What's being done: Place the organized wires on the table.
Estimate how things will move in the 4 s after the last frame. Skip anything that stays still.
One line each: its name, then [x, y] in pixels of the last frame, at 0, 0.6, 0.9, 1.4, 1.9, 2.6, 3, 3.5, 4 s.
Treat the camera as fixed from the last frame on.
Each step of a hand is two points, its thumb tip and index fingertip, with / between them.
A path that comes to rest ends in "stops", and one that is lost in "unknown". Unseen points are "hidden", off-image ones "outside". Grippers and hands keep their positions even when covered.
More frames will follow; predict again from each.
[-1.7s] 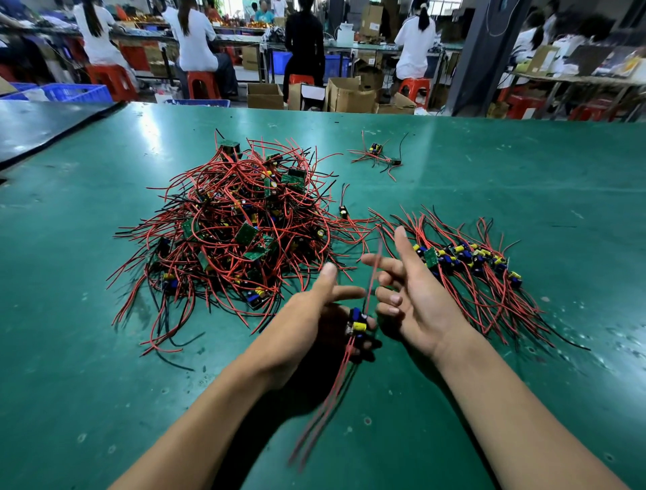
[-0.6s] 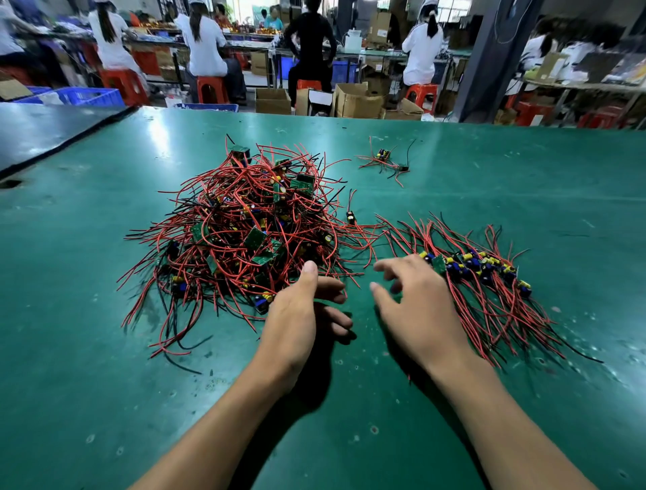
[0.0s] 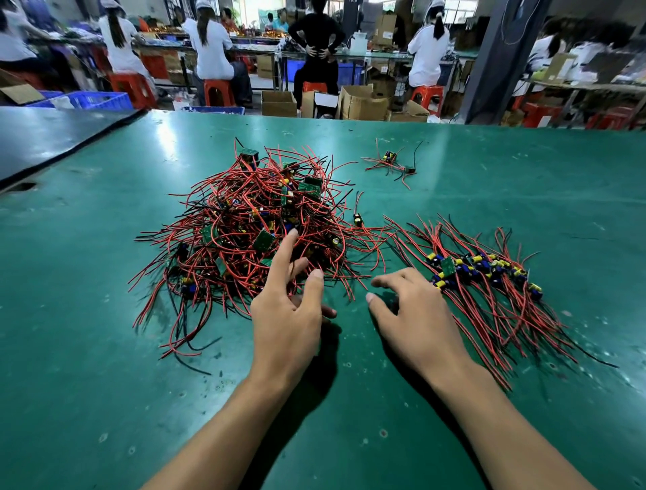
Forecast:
small circuit board with red wires: [290, 226] [287, 246] [312, 274] [356, 279] [379, 267] [375, 323] [367, 326] [356, 329] [353, 335]
left hand: [317, 273]/[297, 229] [301, 270]/[281, 234] [314, 276]/[311, 266] [340, 282]/[349, 271] [344, 288]/[359, 297] [370, 320]/[374, 314] [369, 308]/[374, 315] [359, 305]/[357, 317] [363, 309]/[364, 320]
right hand: [369, 292]/[372, 280] [358, 299]/[355, 300] [359, 297]/[357, 296] [355, 295]/[343, 284] [379, 268]/[344, 266] [370, 277]/[357, 296] [364, 276]/[345, 285] [355, 289]/[354, 296] [376, 268]/[368, 273]

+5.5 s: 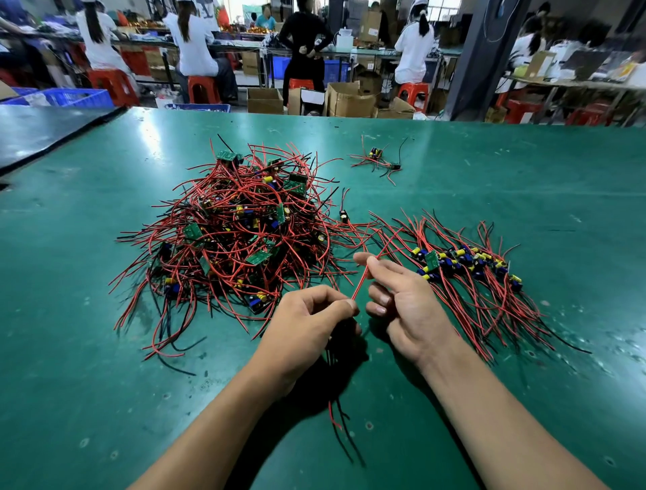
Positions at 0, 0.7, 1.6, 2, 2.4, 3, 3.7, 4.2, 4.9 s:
small circuit board with red wires: [340, 331] [343, 340] [333, 337] [338, 340] [342, 345] [340, 344] [335, 317] [334, 330] [332, 339]
left hand: [355, 305]/[357, 317] [361, 313]/[365, 325] [352, 306]/[355, 321] [356, 313]/[358, 326] [362, 319]/[363, 334] [358, 319]/[359, 334] [327, 271]/[351, 299] [351, 299]/[356, 321] [352, 312]/[353, 331]
right hand: [366, 260]/[355, 262] [395, 245]/[387, 258] [362, 259]/[349, 277] [386, 248]/[374, 270] [399, 248]/[405, 269] [400, 245]/[401, 263] [397, 239]/[375, 260] [361, 264]/[342, 272] [422, 237]/[415, 259]

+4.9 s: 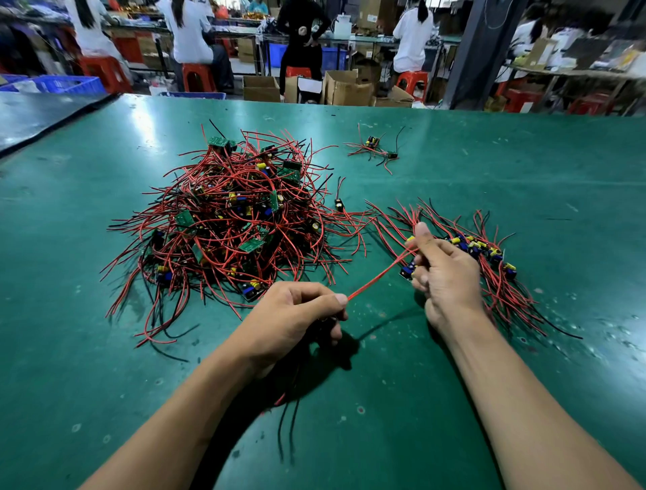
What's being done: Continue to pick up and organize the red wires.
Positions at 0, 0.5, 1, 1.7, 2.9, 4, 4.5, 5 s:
small circuit board with red wires: [325, 325] [331, 287] [320, 257] [334, 280] [336, 311] [325, 321] [330, 315] [329, 324]
left hand: [345, 298]/[345, 317] [328, 278]/[333, 264] [317, 255]/[312, 236] [329, 272]/[343, 275] [335, 293]/[346, 297] [341, 301]/[340, 312] [338, 293]/[339, 310] [349, 300]/[342, 316]
right hand: [416, 224]/[409, 246] [350, 266]/[351, 276] [335, 261]/[328, 269] [345, 264]/[340, 268] [330, 278]/[327, 277] [387, 238]/[372, 249] [331, 273]/[328, 292] [376, 243]/[360, 255]

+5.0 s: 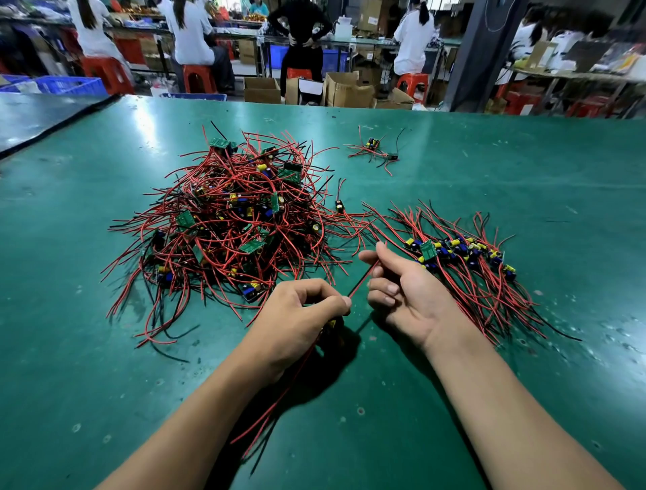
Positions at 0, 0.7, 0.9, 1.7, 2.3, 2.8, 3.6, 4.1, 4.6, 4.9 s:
small circuit board with red wires: [329, 325] [338, 307] [341, 299] [382, 284] [414, 273] stops
small circuit board with red wires: hidden hidden hidden hidden [284, 207] [311, 223] [361, 252] [351, 282] [366, 305] [348, 309]
left hand: [349, 302]/[342, 317] [328, 264]/[349, 287] [299, 247]/[340, 268] [301, 257]/[311, 246] [304, 266]/[311, 271] [368, 324]/[362, 332] [337, 276]/[353, 292] unknown
right hand: [376, 245]/[360, 257] [415, 216]/[365, 246] [374, 228]/[361, 262] [362, 267]/[366, 255] [350, 274]/[351, 271] [330, 290]/[319, 253] [369, 235]/[353, 247] [339, 261]/[335, 274] [332, 274]/[339, 288] [333, 268]/[347, 276]

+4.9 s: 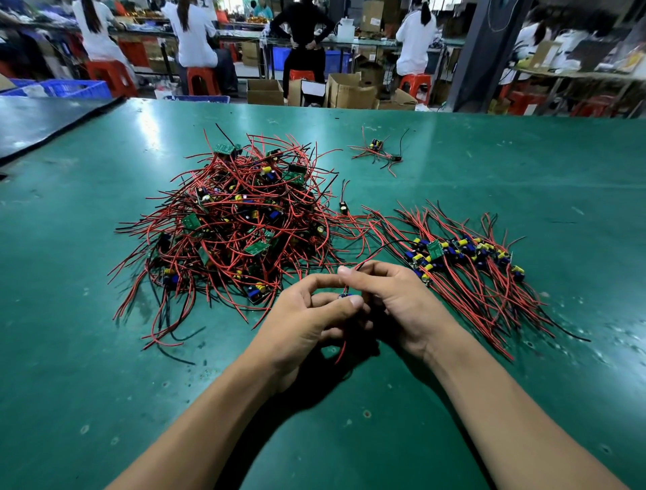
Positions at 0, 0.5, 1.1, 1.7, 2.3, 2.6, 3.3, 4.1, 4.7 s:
small circuit board with red wires: [353, 311] [354, 321] [339, 318] [336, 316] [339, 323] [339, 327] [333, 319] [337, 328] [334, 328]
left hand: [354, 301]/[352, 286] [351, 291]/[357, 298] [350, 294]/[356, 303] [344, 287]/[351, 299] [357, 301]/[357, 314] [359, 305]/[359, 318] [346, 294]/[353, 303] [355, 306]/[358, 318] [355, 308]/[358, 319]
right hand: [338, 270]/[352, 278] [339, 274]/[354, 285] [350, 258]/[349, 275] [336, 276]/[337, 283] [364, 250]/[385, 262] [380, 242]/[394, 257] [363, 248]/[351, 268] [369, 250]/[380, 267] [389, 239]/[395, 261]

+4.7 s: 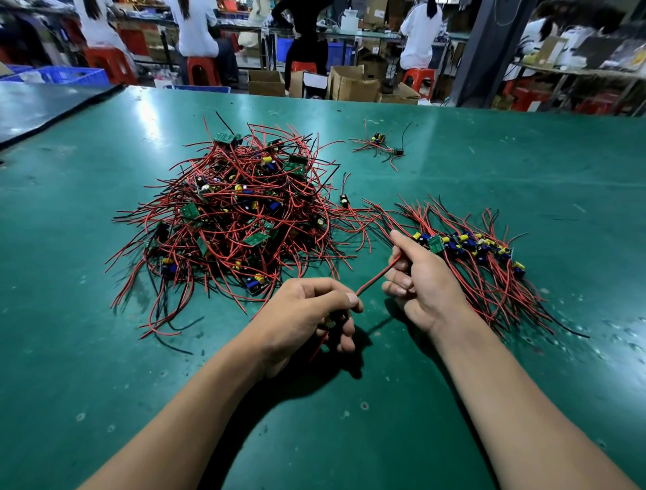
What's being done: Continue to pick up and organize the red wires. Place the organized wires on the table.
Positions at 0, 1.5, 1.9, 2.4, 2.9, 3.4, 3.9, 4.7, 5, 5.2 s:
small circuit board with red wires: [334, 320] [342, 253] [345, 243] [344, 251] [354, 271] [350, 291] [332, 302] [326, 303] [328, 307] [329, 308]
left hand: [355, 300]/[358, 311] [339, 260]/[335, 242] [344, 265]/[338, 239] unknown
right hand: [391, 231]/[396, 254] [350, 263]/[356, 274] [360, 236]/[356, 248] [357, 241]/[348, 253] [346, 257]/[336, 261] [342, 265]/[335, 266] [329, 267]/[328, 283] [343, 260]/[339, 275] [332, 273]/[333, 282] [347, 264]/[341, 274]

